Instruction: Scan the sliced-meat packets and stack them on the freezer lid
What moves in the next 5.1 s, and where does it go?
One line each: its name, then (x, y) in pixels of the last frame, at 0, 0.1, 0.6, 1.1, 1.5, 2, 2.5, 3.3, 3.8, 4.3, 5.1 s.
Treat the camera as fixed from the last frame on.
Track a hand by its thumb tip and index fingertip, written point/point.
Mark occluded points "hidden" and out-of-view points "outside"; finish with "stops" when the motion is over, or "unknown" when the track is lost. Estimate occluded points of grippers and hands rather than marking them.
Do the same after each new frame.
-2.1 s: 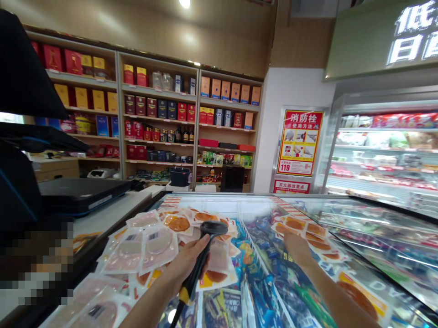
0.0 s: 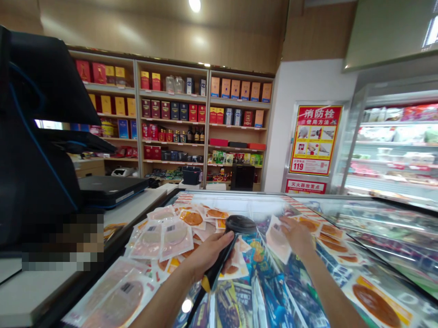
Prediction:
black and yellow barcode scanner: (224, 249) (225, 247) (216, 249) (215, 242) (216, 245) (218, 247) (217, 247) (221, 247) (209, 240) (155, 240) (200, 247)
sliced-meat packet: (278, 239) (266, 243) (271, 241) (276, 241) (280, 241) (274, 228) (273, 224) (276, 223) (274, 226) (220, 221) (223, 219)
left hand: (233, 231)/(235, 249) (232, 231)/(233, 249) (222, 231)/(225, 245) (220, 224)/(222, 240) (222, 229)/(224, 245) (222, 231)/(224, 248) (223, 230)/(224, 246) (231, 227)/(232, 243) (217, 220)/(216, 236) (167, 220)/(167, 236) (208, 227)/(209, 247)
right hand: (282, 225)/(279, 219) (277, 229)/(273, 219) (273, 234)/(281, 231) unknown

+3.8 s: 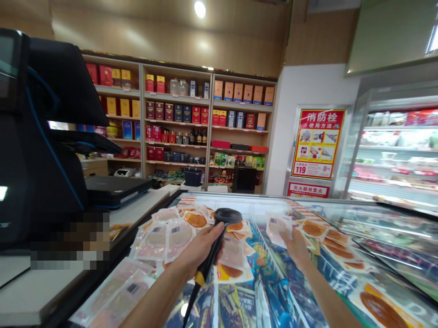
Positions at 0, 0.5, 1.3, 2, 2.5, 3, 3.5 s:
black and yellow barcode scanner: (216, 241) (162, 241) (206, 249) (217, 258) (232, 257) (199, 244) (172, 246)
sliced-meat packet: (279, 230) (226, 223) (229, 221) hidden hidden hidden hidden
sliced-meat packet: hidden (294, 238) (293, 236) (279, 229) (279, 230) (274, 228) (219, 223)
left hand: (224, 222)/(222, 238) (173, 221)/(173, 237) (215, 229)/(215, 249) (226, 237)/(228, 256) (241, 236)/(243, 253) (208, 223)/(208, 240) (181, 224)/(183, 237)
right hand: (282, 232)/(281, 226) (237, 222)/(229, 217) (286, 242)/(290, 233) (284, 230)/(282, 222) (284, 231)/(282, 223) (279, 230)/(276, 224) (228, 228)/(222, 218)

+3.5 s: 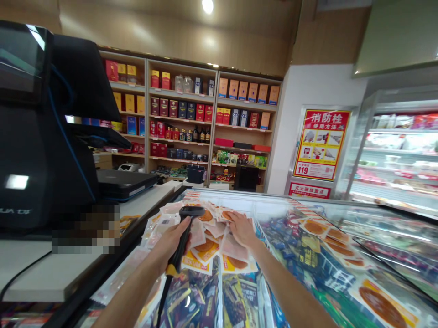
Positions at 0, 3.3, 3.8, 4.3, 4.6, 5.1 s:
black and yellow barcode scanner: (183, 236) (245, 240) (230, 233) (195, 230) (214, 231) (227, 230)
sliced-meat packet: hidden (287, 225) (283, 224) (250, 232) (252, 240) (253, 242)
left hand: (192, 216)/(193, 228) (255, 223)/(254, 238) (240, 215)/(238, 233) (205, 212)/(204, 228) (222, 213)/(222, 226) (235, 212)/(235, 223)
right hand: (233, 223)/(227, 213) (290, 228)/(283, 221) (287, 229)/(281, 223) (251, 242)/(247, 231) (251, 246)/(246, 235) unknown

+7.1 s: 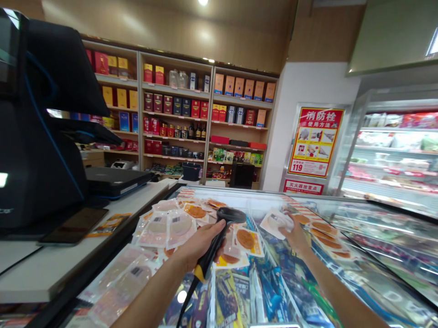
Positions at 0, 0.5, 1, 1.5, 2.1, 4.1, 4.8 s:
black and yellow barcode scanner: (217, 239) (231, 243) (231, 242) (222, 237) (202, 229) (241, 242) (241, 240)
sliced-meat packet: (276, 223) (276, 223) (279, 225) (280, 225) (244, 232) (255, 239) (255, 239)
left hand: (226, 221)/(226, 236) (239, 225)/(242, 241) (239, 224)/(240, 240) (232, 220)/(232, 235) (211, 212)/(211, 225) (249, 221)/(251, 240) (247, 218)/(252, 236)
right hand: (281, 228)/(287, 214) (280, 226)/(285, 209) (285, 225)/(289, 206) (287, 226)/(288, 211) (249, 241)/(246, 233) (300, 231)/(297, 232) (301, 232)/(298, 233)

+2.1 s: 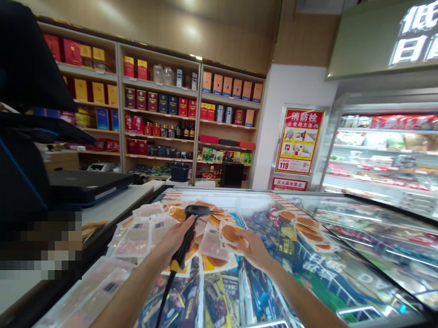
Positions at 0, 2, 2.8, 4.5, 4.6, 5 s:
black and yellow barcode scanner: (187, 234) (228, 245) (227, 243) (216, 236) (215, 237) (221, 233)
sliced-meat packet: (231, 234) (242, 241) (242, 241) hidden hidden hidden
sliced-meat packet: hidden (276, 220) (276, 222) (236, 234) stops
left hand: (197, 215)/(196, 229) (235, 222)/(237, 242) (233, 220)/(238, 238) (222, 217)/(224, 234) (221, 218)/(223, 236) (226, 216)/(227, 231)
right hand: (237, 241)/(234, 233) (286, 228)/(284, 229) (287, 229)/(284, 230) (277, 234)/(278, 224) (273, 230)/(274, 223) (274, 231)/(277, 223)

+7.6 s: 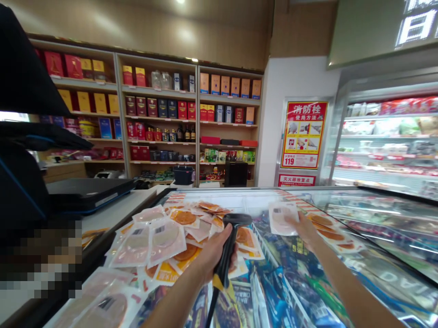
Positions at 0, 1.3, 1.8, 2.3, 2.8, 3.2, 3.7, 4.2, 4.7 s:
black and yellow barcode scanner: (228, 246) (213, 237) (224, 239) (227, 242) (229, 247) (236, 255) (236, 253) (225, 244) (198, 230)
sliced-meat packet: (283, 218) (239, 234) (249, 227) (249, 227) hidden hidden hidden hidden hidden
sliced-meat packet: hidden (320, 223) (318, 219) (302, 224) (282, 209) (281, 209) (281, 210) (281, 210) (238, 234)
left hand: (231, 223)/(236, 243) (220, 215)/(222, 232) (232, 221)/(232, 240) (234, 223)/(233, 240) (235, 224)/(239, 243) (242, 231)/(247, 249) (243, 231)/(247, 249) (231, 222)/(235, 241) (207, 209)/(208, 226)
right hand: (286, 217)/(285, 211) (251, 233)/(242, 226) (309, 222)/(313, 214) (302, 228)/(304, 224) (294, 209)/(288, 207) (292, 211)/(284, 207) (292, 211)/(284, 208) (290, 213)/(286, 210) (250, 227)/(244, 222)

